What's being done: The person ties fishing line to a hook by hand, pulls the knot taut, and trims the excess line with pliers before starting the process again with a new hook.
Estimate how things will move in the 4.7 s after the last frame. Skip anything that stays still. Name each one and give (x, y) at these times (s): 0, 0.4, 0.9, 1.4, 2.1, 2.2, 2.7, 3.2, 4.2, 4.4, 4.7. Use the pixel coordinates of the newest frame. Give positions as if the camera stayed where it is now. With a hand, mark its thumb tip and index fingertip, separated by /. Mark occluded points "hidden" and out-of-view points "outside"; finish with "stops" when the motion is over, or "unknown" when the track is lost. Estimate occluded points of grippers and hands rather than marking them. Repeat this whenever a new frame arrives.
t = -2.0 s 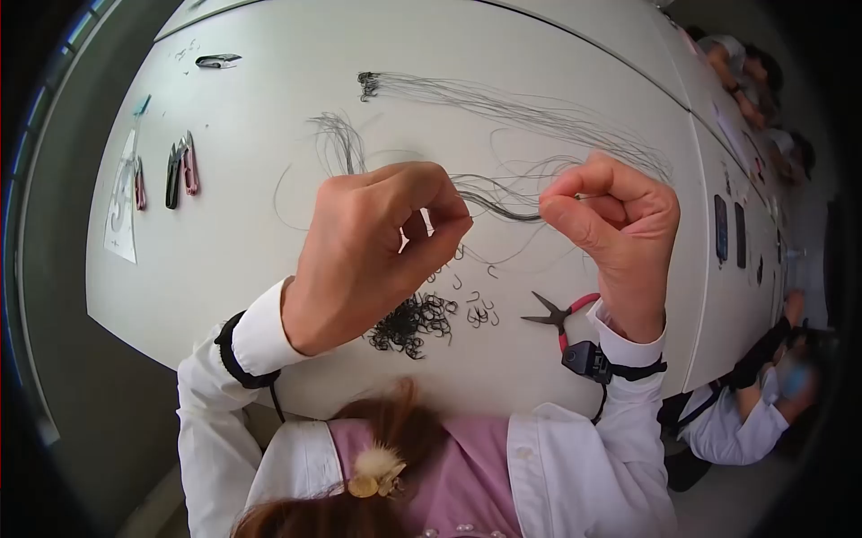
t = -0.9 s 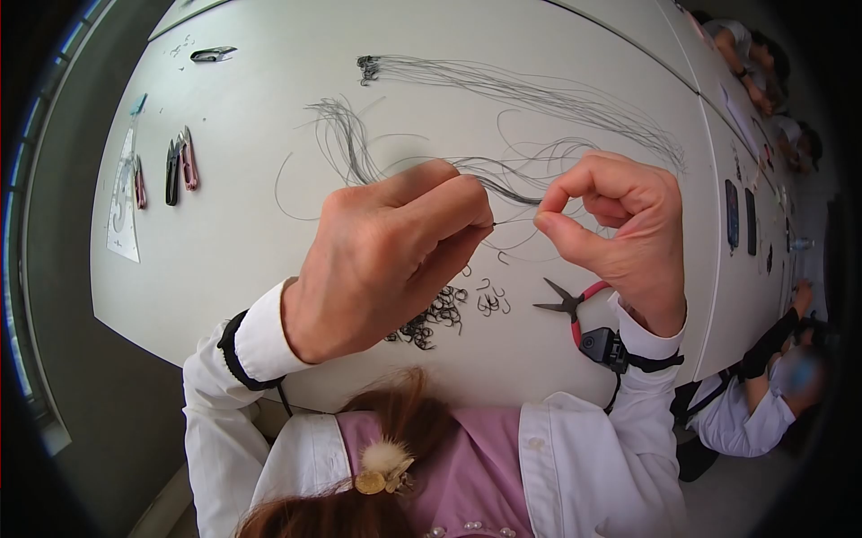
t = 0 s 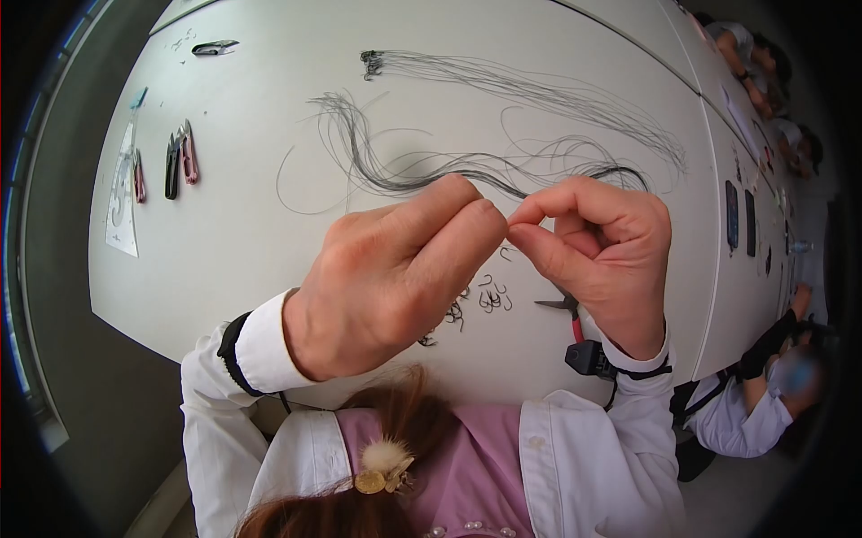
small black fishing hook: (505, 229) (508, 234) (496, 222) (518, 267) (521, 266) (524, 271) (522, 258) (514, 248) (512, 240) (505, 231) (497, 220)
strand of thin dark fishing line: (508, 227) (512, 231) (536, 227) (549, 270) (545, 272) (546, 280) (552, 273) (521, 250) (517, 237) (546, 226) (516, 210)
left hand: (468, 237)/(483, 230) (479, 239)/(481, 230) (460, 224)/(466, 222) (482, 274)/(478, 273) (474, 267)/(492, 268) (478, 272)/(493, 275) (482, 270)/(483, 263) (473, 258)/(475, 255) (478, 250)/(469, 247) (469, 241)/(464, 237) (478, 230)/(461, 223)
right hand: (514, 238)/(522, 225) (518, 231)/(522, 227) (552, 244)/(557, 208) (533, 238)/(546, 224) (575, 241)/(589, 234) (563, 219)/(580, 211) (491, 275)/(493, 260) (529, 267)/(534, 234) (519, 244)/(529, 234) (526, 246)/(543, 212) (482, 279)/(502, 230)

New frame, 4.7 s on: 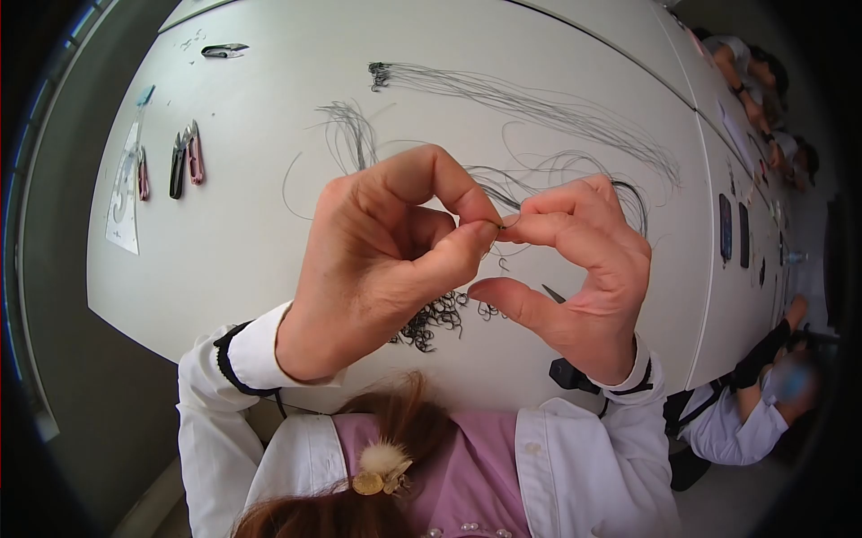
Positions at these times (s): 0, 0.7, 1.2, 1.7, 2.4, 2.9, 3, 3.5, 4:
small black fishing hook: (501, 227) (522, 265) (531, 291) (507, 247) (518, 261) (520, 257) (514, 242) (515, 261) (522, 262)
strand of thin dark fishing line: (519, 219) (541, 262) (545, 290) (524, 246) (523, 264) (532, 264) stops
left hand: (484, 237)/(468, 230) (488, 278)/(477, 276) (499, 301)/(488, 299) (471, 261)/(472, 257) (480, 263)/(483, 264) (489, 270)/(484, 264) (495, 259)/(479, 242) (487, 283)/(478, 275) (493, 282)/(488, 273)
right hand: (485, 284)/(505, 237) (561, 229)/(553, 226) (536, 259)/(544, 250) (501, 261)/(489, 249) (548, 280)/(553, 245) (552, 250)/(561, 247) (551, 274)/(548, 272) (553, 258)/(564, 248) (531, 264)/(543, 250)

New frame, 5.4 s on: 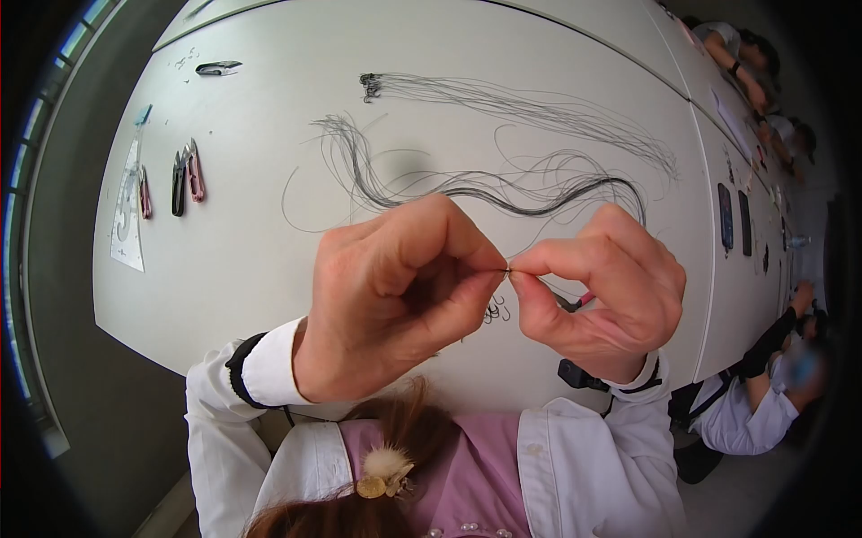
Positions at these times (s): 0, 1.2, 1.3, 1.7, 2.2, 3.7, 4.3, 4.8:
small black fishing hook: (506, 270) (501, 296) (499, 295) (504, 291) (497, 278) (487, 257) (505, 294) (493, 279)
strand of thin dark fishing line: (539, 281) (511, 297) (510, 297) (510, 294) (526, 285) (499, 281) (490, 266) (513, 298)
left hand: (472, 284)/(469, 273) (482, 317)/(466, 299) (481, 312)/(467, 298) (472, 301)/(463, 294) (469, 288)/(457, 283) (447, 256)/(464, 258) (471, 287)/(479, 290) (473, 285)/(463, 270)
right hand: (529, 267)/(535, 261) (536, 288)/(539, 277) (538, 290)/(537, 281) (536, 290)/(536, 277) (514, 289)/(523, 252) (521, 310)/(515, 304) (497, 268)/(503, 256) (470, 256)/(477, 239)

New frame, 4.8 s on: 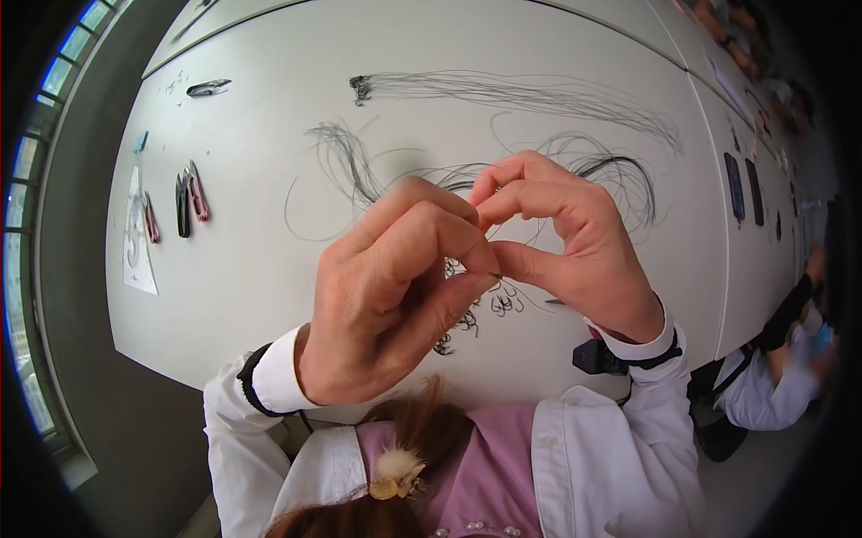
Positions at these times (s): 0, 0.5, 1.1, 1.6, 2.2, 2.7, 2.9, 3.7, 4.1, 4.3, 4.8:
small black fishing hook: (497, 276) (487, 260) (492, 261) (463, 229) (460, 232) (464, 237) (479, 253) (468, 241) (460, 231) (473, 249) (473, 252)
strand of thin dark fishing line: (520, 293) (525, 254) (549, 253) (496, 250) (488, 217) (469, 253) (483, 248) (478, 257) (477, 238) (478, 245) (476, 246)
left hand: (478, 284)/(466, 270) (454, 266)/(459, 256) (458, 270)/(463, 261) (436, 240)/(431, 237) (427, 247)/(421, 240) (429, 255)/(432, 245) (441, 266)/(443, 258) (430, 257)/(425, 254) (424, 239)/(425, 238) (438, 257)/(434, 254) (437, 261)/(433, 259)
right hand: (473, 253)/(479, 236) (514, 280)/(517, 253) (512, 265)/(515, 258) (522, 245)/(538, 192) (439, 269)/(453, 257) (503, 269)/(495, 252) (511, 260)/(507, 240) (458, 265)/(470, 253) (493, 264)/(479, 251) (511, 254)/(501, 235) (488, 237)/(492, 222)

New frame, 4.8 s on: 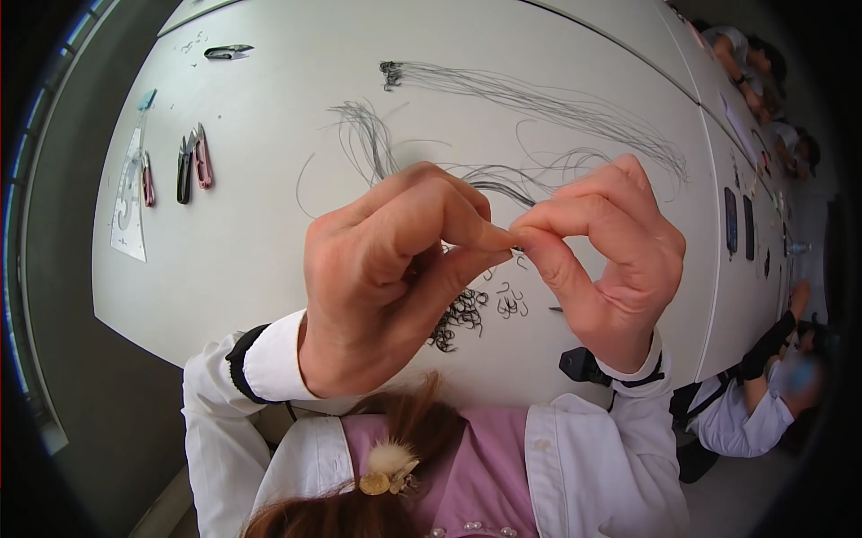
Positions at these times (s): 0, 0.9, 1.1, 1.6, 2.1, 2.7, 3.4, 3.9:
small black fishing hook: (519, 249) (514, 249) (518, 255) (504, 232) (501, 233) (516, 257) (496, 223) (503, 239)
left hand: (479, 255)/(481, 251) (477, 250)/(474, 251) (481, 258)/(476, 260) (468, 242)/(463, 242) (463, 234)/(461, 238) (480, 260)/(470, 264) (459, 226)/(455, 235) (467, 246)/(460, 243)
right hand: (528, 237)/(538, 222) (535, 254)/(549, 232) (534, 246)/(553, 221) (490, 252)/(506, 238) (537, 277)/(513, 255) (527, 243)/(550, 222) (529, 262)/(520, 242) (530, 257)/(525, 242)

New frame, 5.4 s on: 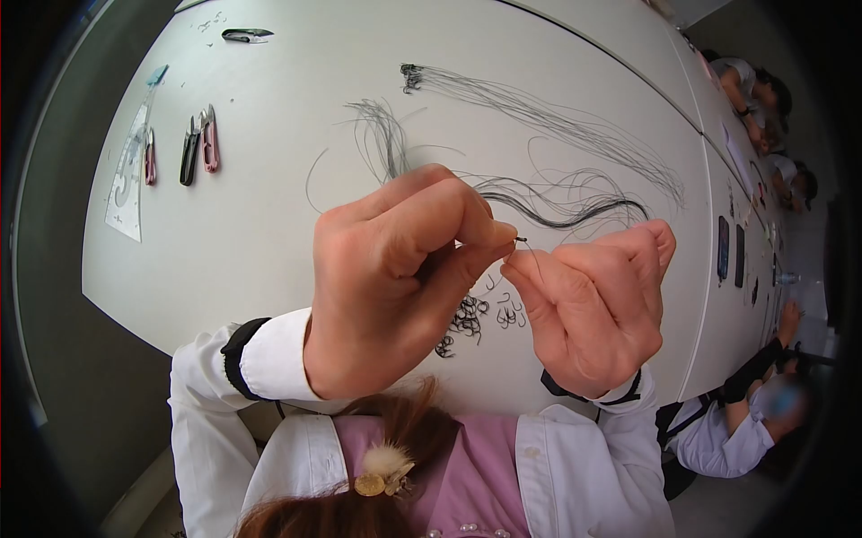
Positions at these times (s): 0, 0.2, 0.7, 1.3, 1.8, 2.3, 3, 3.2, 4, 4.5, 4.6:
small black fishing hook: (520, 239) (523, 245) (534, 270) (532, 258) (520, 235) (524, 253) (533, 273) (538, 279) hidden hidden hidden
strand of thin dark fishing line: (536, 264) (535, 255) (539, 260) (538, 277) (536, 254) (519, 261) (533, 265) (539, 266) hidden hidden hidden
left hand: (480, 244)/(480, 248) (477, 252)/(482, 252) (497, 275)/(487, 274) (488, 267)/(485, 269) (474, 245)/(475, 244) (479, 258)/(480, 254) (505, 282)/(490, 278) (503, 286)/(489, 283) (493, 267)/(507, 259) (501, 269)/(516, 261) (504, 267)/(514, 259)
right hand: (525, 272)/(534, 259) (530, 273)/(535, 268) (540, 265)/(568, 246) (526, 255)/(538, 250) (510, 268)/(531, 261) (520, 282)/(546, 266) (537, 265)/(560, 251) (539, 255)/(565, 245) (527, 257)/(536, 256) (523, 261)/(531, 256) (522, 261)/(528, 257)

